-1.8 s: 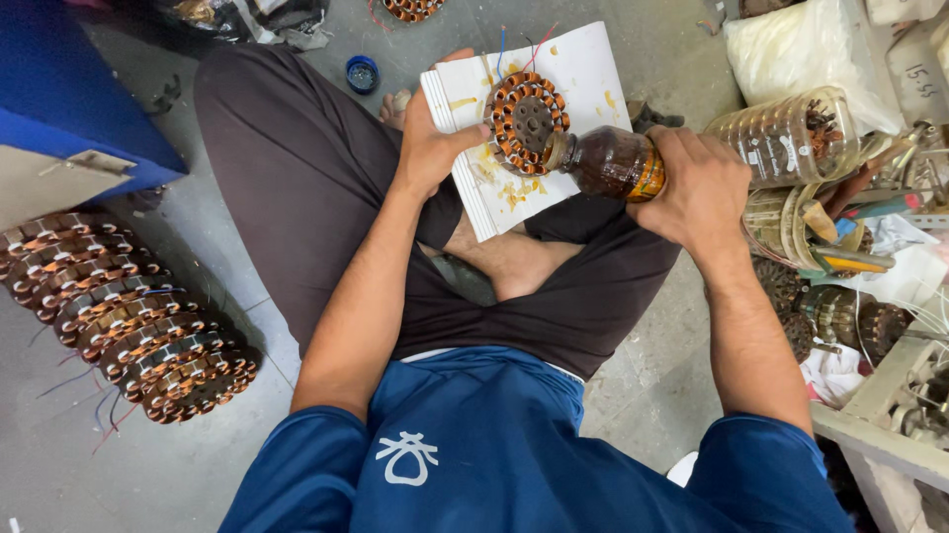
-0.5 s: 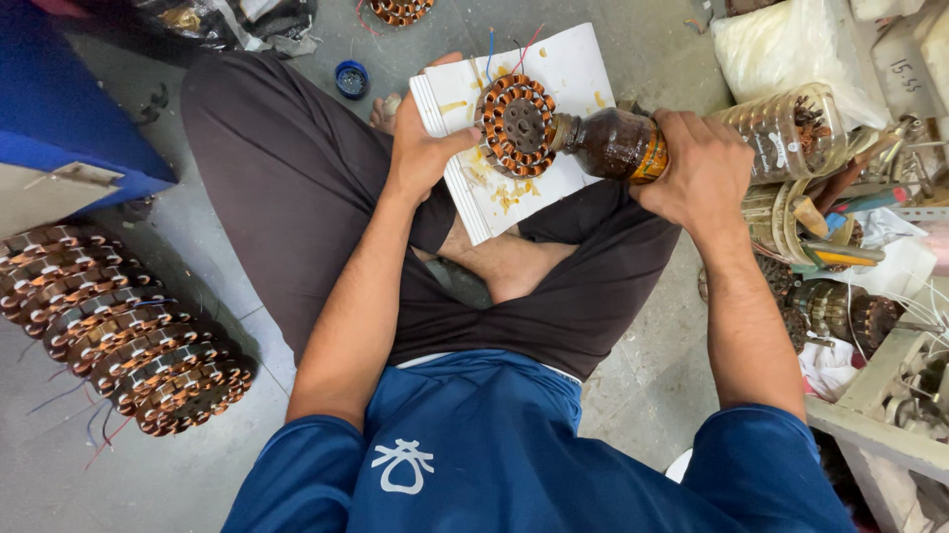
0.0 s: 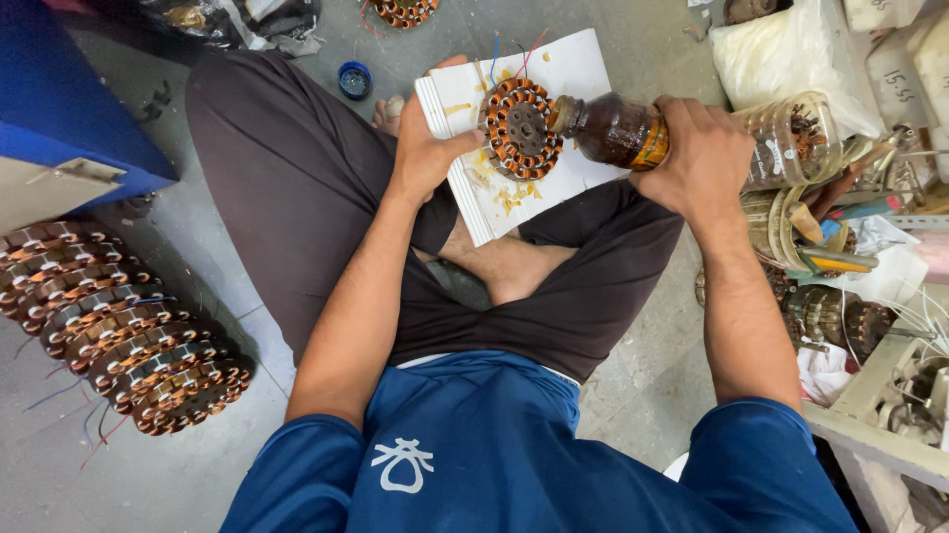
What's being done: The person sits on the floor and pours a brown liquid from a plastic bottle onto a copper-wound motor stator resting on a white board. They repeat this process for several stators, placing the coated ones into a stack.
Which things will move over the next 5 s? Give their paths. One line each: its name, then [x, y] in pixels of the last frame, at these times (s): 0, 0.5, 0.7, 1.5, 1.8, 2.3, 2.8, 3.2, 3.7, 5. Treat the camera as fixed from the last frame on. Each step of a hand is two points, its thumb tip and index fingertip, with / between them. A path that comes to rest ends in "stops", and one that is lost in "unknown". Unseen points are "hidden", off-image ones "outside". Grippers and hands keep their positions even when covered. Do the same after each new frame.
plastic bottle of brown liquid: [620, 132] [613, 114] [609, 111] [596, 96] [586, 100] [582, 111] [577, 128] [584, 136] [573, 141] [599, 164]
right hand: [646, 157]/[662, 105] [635, 147]/[654, 93] [638, 143]/[650, 92] [631, 129]/[640, 76] [628, 128]/[632, 75] [632, 133]/[631, 79] [617, 146]/[619, 96] [617, 151]/[624, 106] [607, 157]/[615, 108] [633, 189]/[637, 134]

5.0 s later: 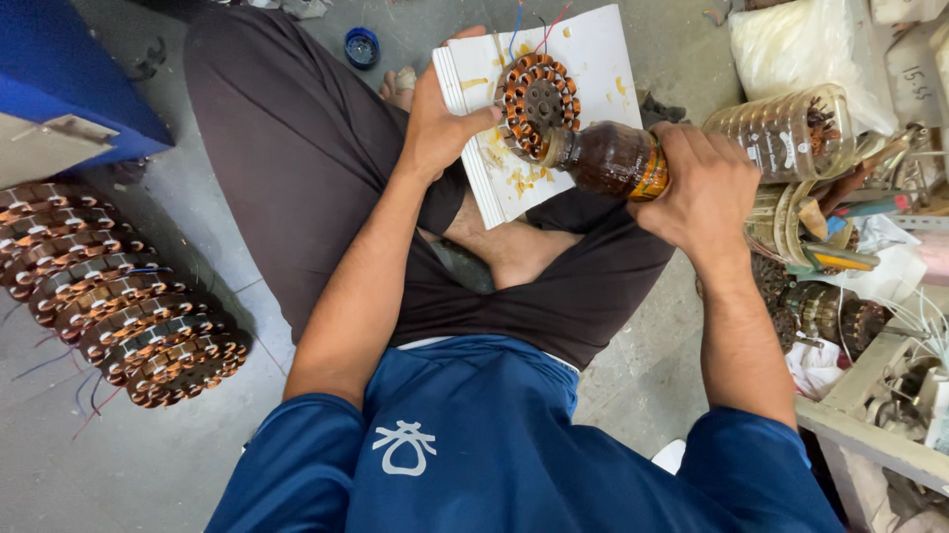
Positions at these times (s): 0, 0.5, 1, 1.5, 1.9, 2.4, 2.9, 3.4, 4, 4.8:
plastic bottle of brown liquid: [615, 160] [638, 164] [639, 172] [655, 165] [657, 148] [653, 130] [654, 116] [652, 109] [640, 92] [613, 93]
stained white board: [538, 114] [544, 111] [542, 114] [544, 121] [544, 119] [542, 119] [549, 127] [558, 133] stops
copper-wound motor stator: [537, 105] [542, 104] [543, 107] [546, 114] [544, 114] [540, 115] [548, 121] [558, 126] [557, 127] [550, 133]
left hand: [499, 116]/[483, 34] [503, 112]/[492, 28] [500, 114]/[489, 32] [503, 121]/[492, 39] [502, 121]/[490, 39] [501, 123]/[486, 41] [509, 129]/[494, 49] [519, 133]/[504, 56] [520, 134]/[502, 59] [520, 139]/[496, 70]
right hand: [646, 188]/[657, 132] [666, 193]/[682, 144] [664, 199]/[679, 155] [676, 196]/[695, 150] [679, 176]/[700, 132] [680, 166]/[696, 116] [685, 150]/[698, 103] [679, 146]/[696, 93] [668, 131]/[683, 76] [653, 122]/[655, 70]

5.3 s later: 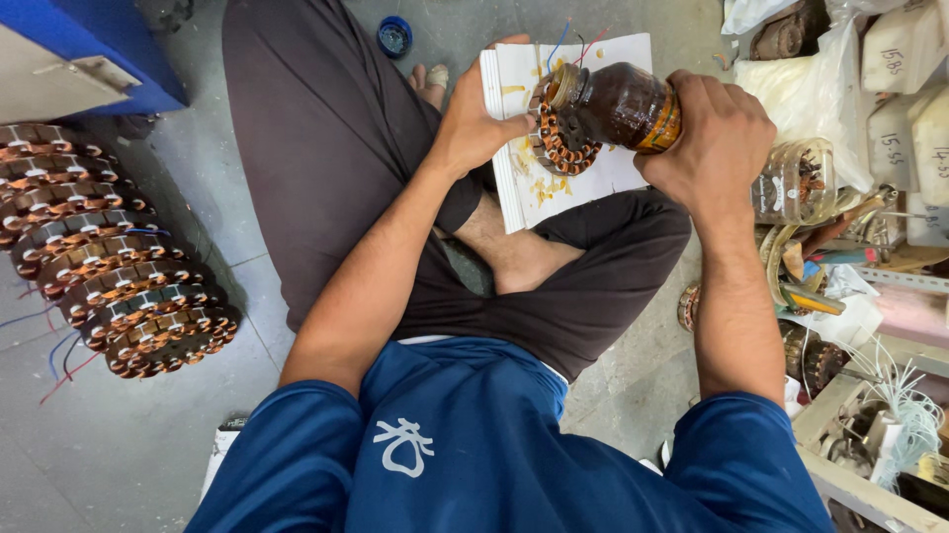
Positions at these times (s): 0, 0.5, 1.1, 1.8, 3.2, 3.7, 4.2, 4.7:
plastic bottle of brown liquid: [627, 107] [621, 130] [626, 152] [682, 182] [702, 197] [709, 199] [655, 167] outside
copper-wound motor stator: [564, 127] [565, 123] [565, 107] [558, 123] hidden [620, 68] [617, 58] [326, 176]
left hand: [533, 121]/[526, 42] [534, 123]/[528, 43] [531, 115]/[523, 35] [498, 82]/[478, 35] unknown
right hand: [661, 145]/[674, 92] [656, 161]/[667, 113] [651, 180]/[667, 132] [635, 211]/[693, 169] [647, 205]/[692, 179] [651, 206]/[699, 176] [608, 199]/[664, 143] outside

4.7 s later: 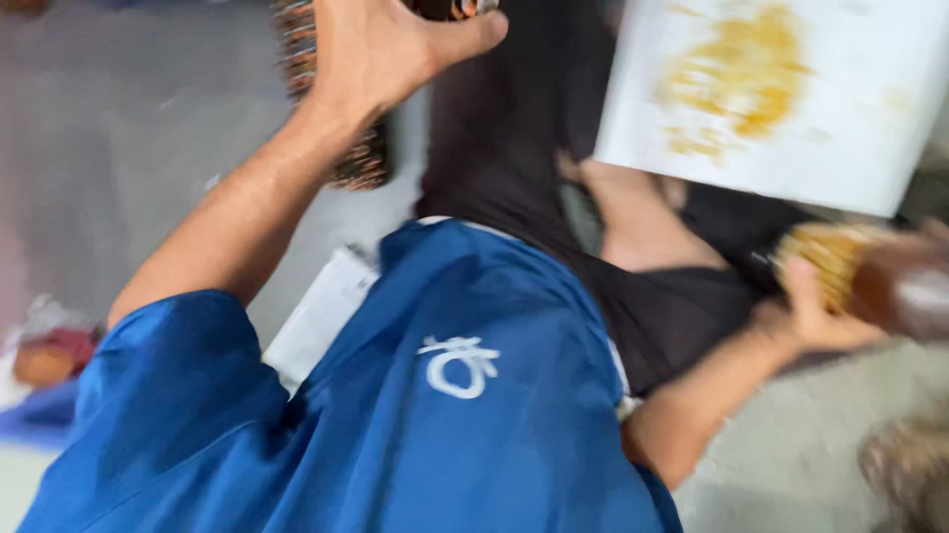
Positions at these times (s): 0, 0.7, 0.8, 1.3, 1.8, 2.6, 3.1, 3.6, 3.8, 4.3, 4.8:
plastic bottle of brown liquid: [867, 277] [794, 235] [810, 211] [861, 200] [881, 240] hidden hidden [717, 201] [720, 187] [714, 172] [793, 317]
copper-wound motor stator: [589, 259] [328, 32] [326, 23] [316, 27] [312, 39] [307, 58] [308, 32] [262, 28] [254, 16] [265, 17] [544, 338]
right hand: [792, 251]/[919, 251] [789, 225]/[839, 244] [804, 208]/[853, 225] [803, 175]/[889, 193] [799, 195]/[932, 229] unknown

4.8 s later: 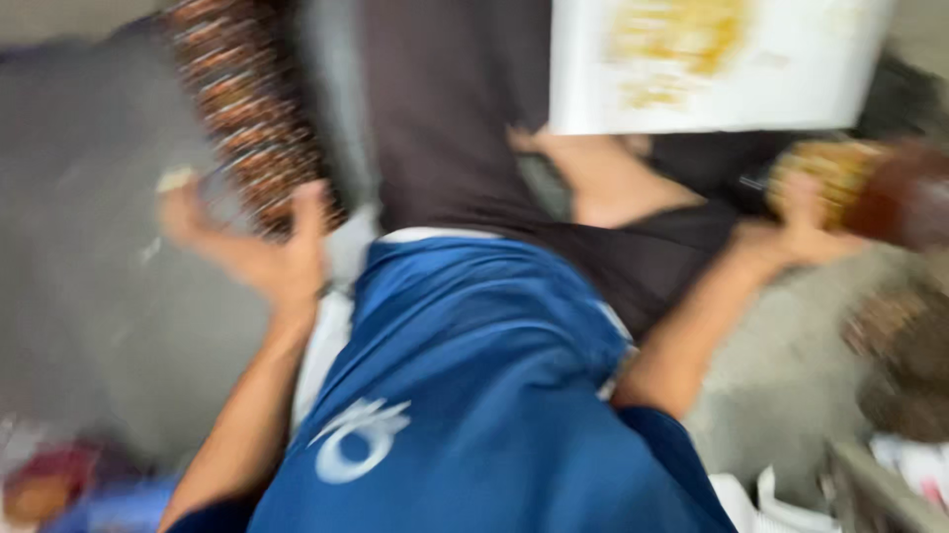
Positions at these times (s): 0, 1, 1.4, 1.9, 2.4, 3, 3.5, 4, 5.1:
plastic bottle of brown liquid: [867, 192] outside outside outside outside outside outside outside outside
stained white board: [712, 52] [712, 52] [712, 52] [712, 52] [712, 52] [712, 52] [712, 52] outside outside
left hand: [327, 191]/[199, 182] outside outside outside outside outside outside outside outside
right hand: [813, 182]/[904, 189] outside outside outside outside outside outside outside outside

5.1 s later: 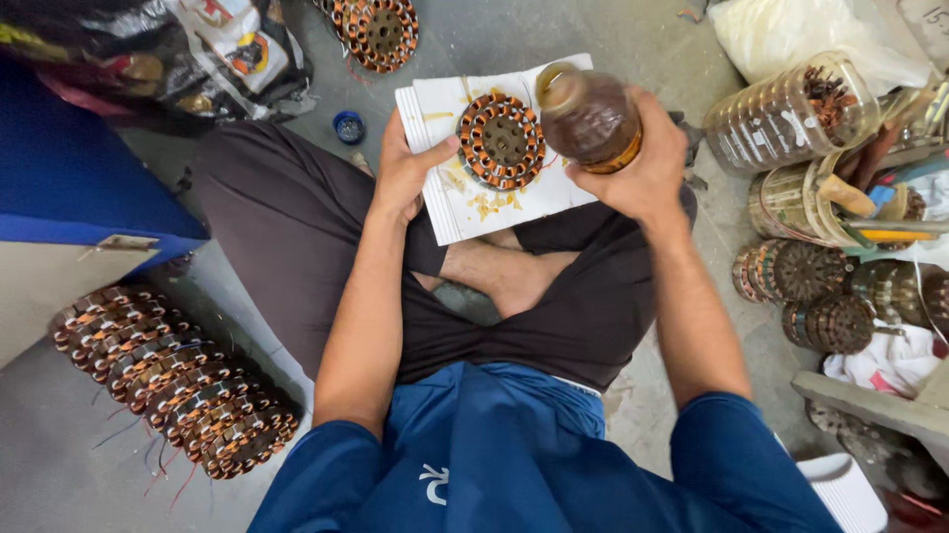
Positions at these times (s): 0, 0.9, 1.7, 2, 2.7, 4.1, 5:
plastic bottle of brown liquid: [592, 118] [575, 170] [596, 169] [593, 170] [600, 160] [583, 141] [564, 130]
stained white board: [501, 151] [507, 154] [512, 155] [509, 156] [505, 162] [507, 173] [512, 178]
copper-wound motor stator: [500, 142] [502, 144] [505, 146] [502, 147] [499, 152] [498, 166] [501, 171]
left hand: [457, 143]/[436, 99] [465, 154]/[448, 105] [469, 157]/[452, 108] [467, 156]/[449, 108] [462, 163]/[442, 115] [461, 172]/[445, 128] [467, 178]/[449, 135]
right hand: [573, 164]/[614, 99] [609, 190]/[609, 134] [623, 193]/[624, 137] [625, 192]/[623, 138] [628, 179]/[629, 128] [611, 166]/[618, 114] [602, 147]/[598, 100]

